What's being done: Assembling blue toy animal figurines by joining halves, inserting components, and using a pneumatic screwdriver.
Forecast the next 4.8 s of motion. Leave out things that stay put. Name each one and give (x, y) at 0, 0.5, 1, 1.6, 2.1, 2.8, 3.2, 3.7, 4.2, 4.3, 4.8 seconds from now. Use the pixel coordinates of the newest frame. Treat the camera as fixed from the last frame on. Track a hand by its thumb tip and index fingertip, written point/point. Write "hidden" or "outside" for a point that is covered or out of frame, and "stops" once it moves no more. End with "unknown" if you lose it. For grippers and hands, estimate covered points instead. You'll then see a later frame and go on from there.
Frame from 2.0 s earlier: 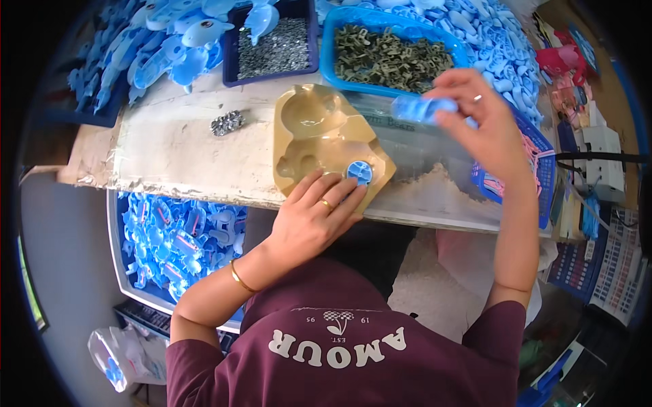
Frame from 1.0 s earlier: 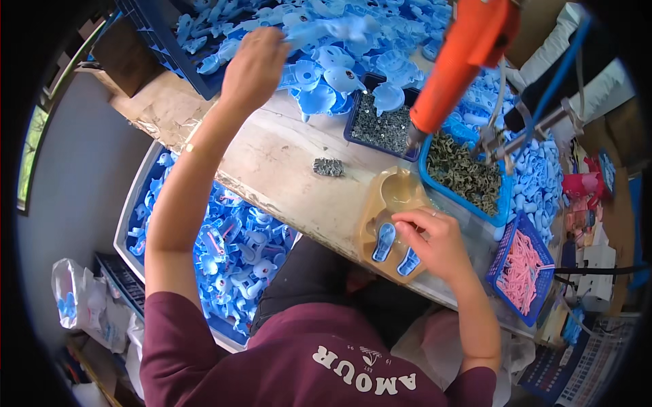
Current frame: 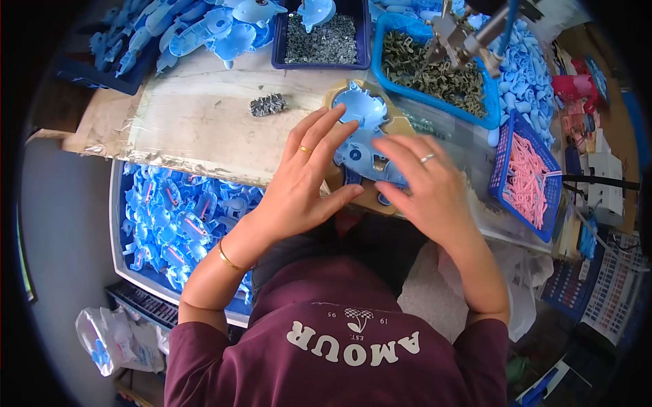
small olive plastic connector: hidden hidden hidden (451, 78) (372, 146) (368, 149) (385, 163) (379, 172) (354, 151) stops
pink plastic link rod: hidden hidden hidden hidden hidden (517, 154) (405, 168) (397, 174) (366, 154) (365, 155) (378, 159)
left hand: (356, 187)/(358, 124) (376, 183)/(391, 138) (376, 182)/(389, 139) (384, 181)/(393, 138) (395, 151)/(398, 142) (382, 137)/(382, 138) (391, 147)/(389, 152) (385, 151)/(382, 160) (328, 108)/(330, 100) (327, 116)/(329, 106) (349, 172)/(356, 156)
right hand: (387, 187)/(382, 141) (397, 189)/(407, 144) (406, 179)/(412, 145) (455, 93)/(450, 83) (491, 156)/(492, 147) (516, 159)/(515, 154) (421, 178)/(417, 169) (407, 184)/(402, 171) (366, 161)/(369, 154) (365, 159)/(369, 153) (395, 168)/(398, 159)

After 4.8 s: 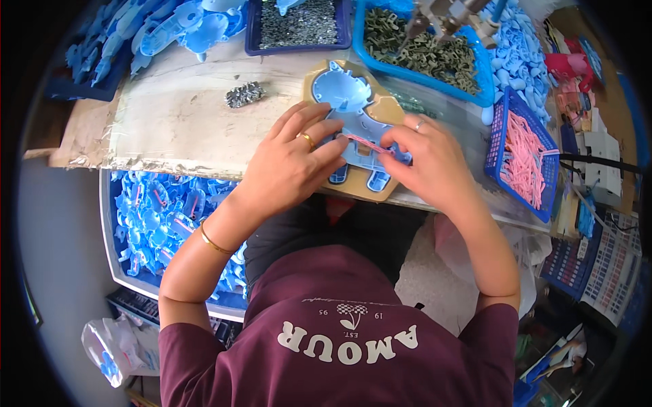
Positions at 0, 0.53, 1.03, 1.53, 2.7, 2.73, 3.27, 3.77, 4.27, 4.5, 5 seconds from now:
orange power screwdriver: outside outside outside outside (493, 13) (489, 14) (493, 35) (490, 54) (471, 59) (471, 55) outside
small metal screw: hidden hidden hidden hidden (386, 122) (387, 124) (393, 144) (407, 151) (401, 148) (402, 149) hidden
left hand: (336, 160)/(341, 142) (334, 161)/(342, 141) (347, 150)/(355, 130) (291, 42)/(274, 42) (371, 122)/(371, 112) (378, 131)/(378, 122) (386, 151)/(388, 140) (378, 167)/(392, 134) (372, 168)/(377, 141) (372, 168)/(376, 141) (354, 170)/(366, 146)

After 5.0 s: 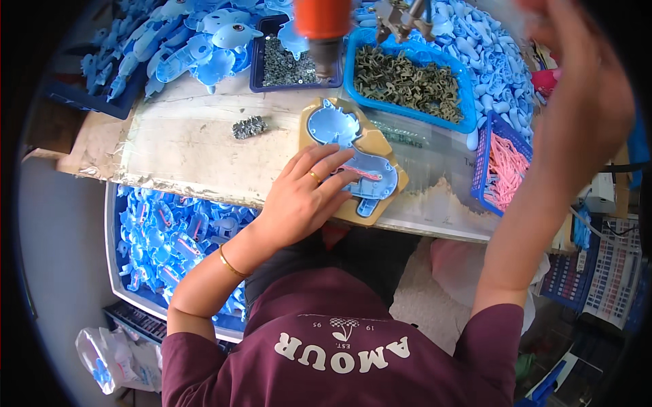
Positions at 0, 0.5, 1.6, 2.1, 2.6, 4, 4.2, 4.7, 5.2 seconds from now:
small blue toy leg piece: (366, 208) (366, 208) (329, 238) hidden hidden hidden hidden hidden hidden
blue toy animal body half: (351, 155) (351, 155) (320, 176) hidden hidden hidden hidden hidden hidden
pink plastic link rod: (362, 173) (362, 173) (326, 191) hidden hidden hidden hidden hidden hidden
metal pneumatic dispenser with blue hose: (402, 18) (443, 53) (474, 46) outside stops
small blue toy leg piece: hidden hidden hidden hidden (435, 136) (353, 189) (357, 183) (362, 180) (356, 182)
small blue toy leg piece: hidden hidden hidden hidden hidden hidden (520, 100) (458, 158) (532, 232)
left hand: (345, 196)/(355, 175) (336, 200)/(347, 179) (272, 216)/(275, 207) (176, 236)/(172, 201) (378, 193)/(400, 147) (341, 209)/(357, 190) (345, 210)/(364, 192) (346, 213)/(369, 197) (330, 210)/(354, 197)

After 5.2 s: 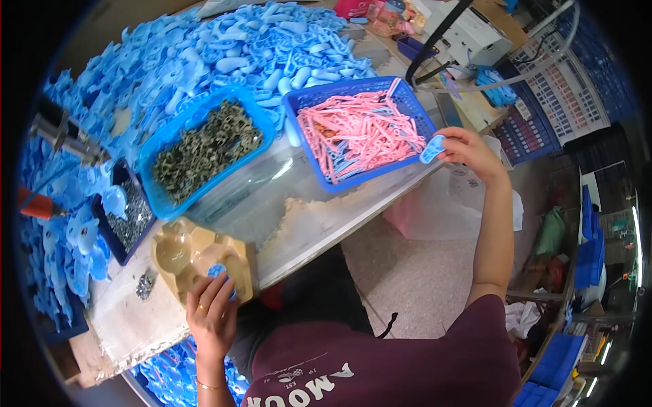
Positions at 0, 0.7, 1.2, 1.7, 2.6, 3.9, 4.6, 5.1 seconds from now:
small blue toy leg piece: (219, 275) (220, 274) (220, 274) (227, 268) (235, 288) stops
small blue toy leg piece: hidden hidden hidden (210, 169) (208, 291) (212, 300) stops
blue toy animal body half: hidden hidden hidden hidden (84, 229) (188, 260) (194, 264) (197, 261)
left hand: (229, 302)/(230, 283) (231, 304)/(229, 282) (241, 300)/(237, 280) (246, 299)/(246, 276) (89, 243)/(80, 222) (160, 288)/(145, 269) (240, 282)/(205, 247) (248, 287)/(209, 246)
right hand: (442, 141)/(435, 139) (435, 124)/(433, 130) (313, 35)/(301, 25) (221, 176)/(206, 156) (194, 276)/(186, 271) (238, 270)/(194, 241) (246, 274)/(214, 243) (239, 251)/(223, 231)

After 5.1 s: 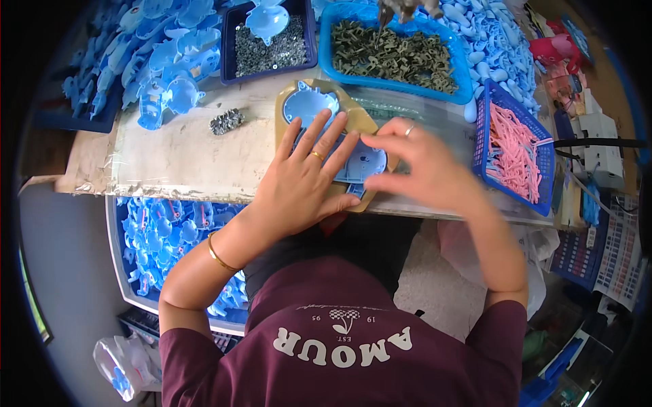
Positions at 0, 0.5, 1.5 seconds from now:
small olive plastic connector: hidden (423, 49) (355, 143)
left hand: (355, 199)/(353, 134) (357, 198)/(353, 134) (355, 150)/(356, 142)
right hand: (380, 162)/(379, 133) (418, 48)/(416, 44) (494, 123)/(497, 114)

